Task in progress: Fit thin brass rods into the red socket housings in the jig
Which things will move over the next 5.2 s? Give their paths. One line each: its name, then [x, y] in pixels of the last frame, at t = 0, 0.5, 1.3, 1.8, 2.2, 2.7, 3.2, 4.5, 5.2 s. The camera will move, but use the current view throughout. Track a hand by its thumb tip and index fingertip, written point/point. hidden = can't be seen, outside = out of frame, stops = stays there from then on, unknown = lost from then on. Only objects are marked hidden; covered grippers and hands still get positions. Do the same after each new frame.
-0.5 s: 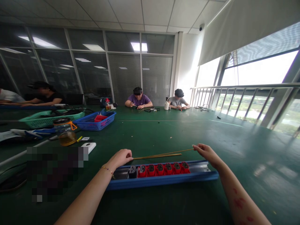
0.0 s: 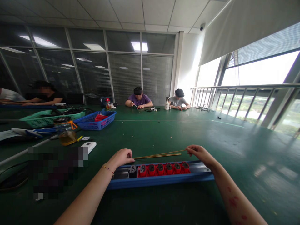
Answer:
thin brass rod: [157, 157] [157, 157] [156, 157] [155, 152] [157, 151] [156, 162] [155, 163] [156, 159] [147, 152]
thin brass rod: [157, 156] [157, 155] [156, 155] [155, 151] [157, 151] [156, 163] [155, 165] stops
thin brass rod: [162, 154] [158, 154] [156, 154] [155, 150] [157, 151] [156, 163] [155, 166] stops
left hand: [135, 161]/[131, 159] [135, 161]/[131, 159] [129, 159]/[131, 159] [130, 151]/[131, 155] [129, 151]/[131, 156] [132, 164]/[130, 165] [132, 165]/[130, 167] [130, 156]/[126, 159] [124, 150]/[124, 152]
right hand: [187, 149]/[186, 151] [184, 152]/[182, 150] [182, 155]/[178, 152] [180, 154]/[177, 147] [181, 155]/[180, 156] [188, 160]/[187, 161] [186, 162]/[186, 162] [186, 161]/[185, 162] [187, 163]/[188, 163]

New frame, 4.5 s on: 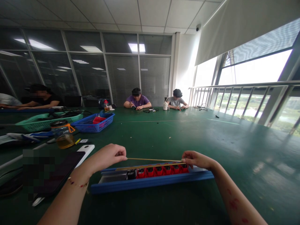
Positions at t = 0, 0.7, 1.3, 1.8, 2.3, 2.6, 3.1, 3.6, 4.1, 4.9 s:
thin brass rod: [154, 159] [145, 154] [154, 155] [152, 155] [152, 155] [152, 155] [152, 155] [152, 155] [152, 155] [155, 154]
thin brass rod: [152, 166] [152, 166] [152, 166] [153, 164] [141, 155] [141, 156] [152, 156] [153, 155] stops
thin brass rod: [151, 167] [151, 167] [151, 167] [151, 167] [151, 167] [151, 167] [151, 167] [153, 166] [156, 160] [157, 154]
left hand: [128, 158]/[124, 161] [122, 152]/[122, 154] [133, 156]/[133, 158] [131, 166]/[131, 167] [115, 152]/[114, 153] [117, 156]/[116, 158] [131, 157]/[132, 159] [135, 168]/[132, 168] [131, 157]/[130, 160] [134, 159]/[134, 159]
right hand: [184, 161]/[183, 162] [185, 163]/[186, 162] [185, 162]/[185, 160] [185, 163]/[184, 160] [185, 162]/[183, 160] [185, 162]/[184, 161] [185, 164]/[184, 162] [185, 165]/[186, 162] [185, 165]/[186, 163] [181, 152]/[181, 154]

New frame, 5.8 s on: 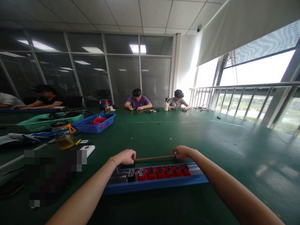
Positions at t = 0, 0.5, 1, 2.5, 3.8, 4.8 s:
thin brass rod: [155, 157] [158, 155] [157, 165] [156, 165] [152, 162] [154, 158]
thin brass rod: [155, 158] [158, 156] [157, 166] [156, 167] [153, 168] [153, 167]
thin brass rod: [155, 157] [158, 156] [157, 167] [156, 169] [153, 170] [153, 170]
left hand: [131, 162]/[134, 161] [137, 158]/[137, 158] [130, 166]/[130, 171] [131, 166]/[130, 169] [121, 161]/[122, 159] [130, 161]/[131, 162]
right hand: [178, 157]/[176, 156] [184, 152]/[182, 152] [186, 159]/[185, 158] [184, 162]/[184, 164] [184, 163]/[184, 165] [186, 161]/[189, 165]

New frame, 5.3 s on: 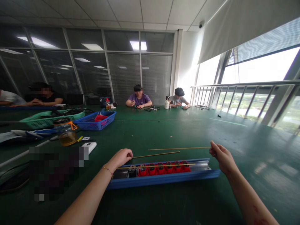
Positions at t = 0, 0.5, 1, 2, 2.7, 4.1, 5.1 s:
thin brass rod: [180, 149] [163, 154] [155, 154] stops
thin brass rod: [154, 166] [154, 166] [154, 166] [153, 166] [175, 147] [155, 154] [155, 153]
right hand: [211, 142]/[211, 149] [189, 151]/[192, 154] [181, 154]/[176, 152] [187, 166]/[192, 169] [206, 135]/[207, 141] [177, 153]/[174, 151] [178, 153]/[174, 151]

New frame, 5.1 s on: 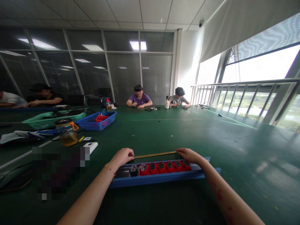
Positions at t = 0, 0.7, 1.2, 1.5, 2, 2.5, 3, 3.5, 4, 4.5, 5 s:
thin brass rod: [156, 154] [157, 154] [158, 152] [159, 149] [160, 152] [158, 158] [158, 160] [156, 162] [156, 162] [156, 159] [153, 146]
thin brass rod: [156, 154] [157, 155] [158, 154] [158, 151] [160, 152] [158, 160] [158, 161] [156, 163] [156, 164] [154, 164] [153, 164]
thin brass rod: [156, 153] [157, 154] [157, 154] [158, 152] [160, 153] [158, 162] [157, 163] [156, 165] [156, 165] [154, 166] [154, 166]
left hand: [134, 158]/[133, 159] [130, 158]/[134, 159] [135, 155]/[134, 157] [138, 150]/[138, 154] [135, 154]/[140, 152] [137, 163]/[139, 157] [134, 161]/[134, 163] [132, 164]/[131, 166] [132, 164]/[131, 167] [129, 157]/[131, 158] [125, 143]/[126, 144]
right hand: [179, 153]/[175, 151] [181, 151]/[177, 147] [180, 153]/[177, 148] [177, 155]/[176, 146] [184, 152]/[181, 152] [184, 155]/[185, 160] [184, 157]/[187, 159] [183, 159]/[186, 160] [183, 158]/[184, 161] [184, 159]/[183, 160] [186, 160]/[189, 164]

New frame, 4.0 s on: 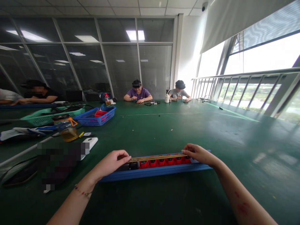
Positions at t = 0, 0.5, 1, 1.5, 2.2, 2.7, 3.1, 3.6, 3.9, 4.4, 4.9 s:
thin brass rod: [156, 155] [155, 152] [152, 139] [155, 147] stops
thin brass rod: [156, 157] [154, 157] [153, 158] [154, 156] [167, 147] [156, 148] stops
thin brass rod: [156, 158] [154, 159] [154, 159] [154, 159] [154, 159] [154, 159] [154, 159] [155, 156] [169, 143] [162, 147] [157, 147]
left hand: [132, 157]/[131, 161] [128, 151]/[130, 152] [123, 138]/[125, 138] [131, 150]/[132, 150] [134, 148]/[132, 151] [134, 151]/[132, 151] stops
right hand: [183, 151]/[184, 154] [184, 152]/[183, 153] [186, 153]/[189, 156] [186, 149]/[191, 154] [193, 141]/[195, 146] [179, 147]/[177, 145] [184, 146]/[183, 147] [189, 151]/[189, 153] [201, 133]/[203, 140] [188, 143]/[191, 145] [181, 145]/[176, 142]

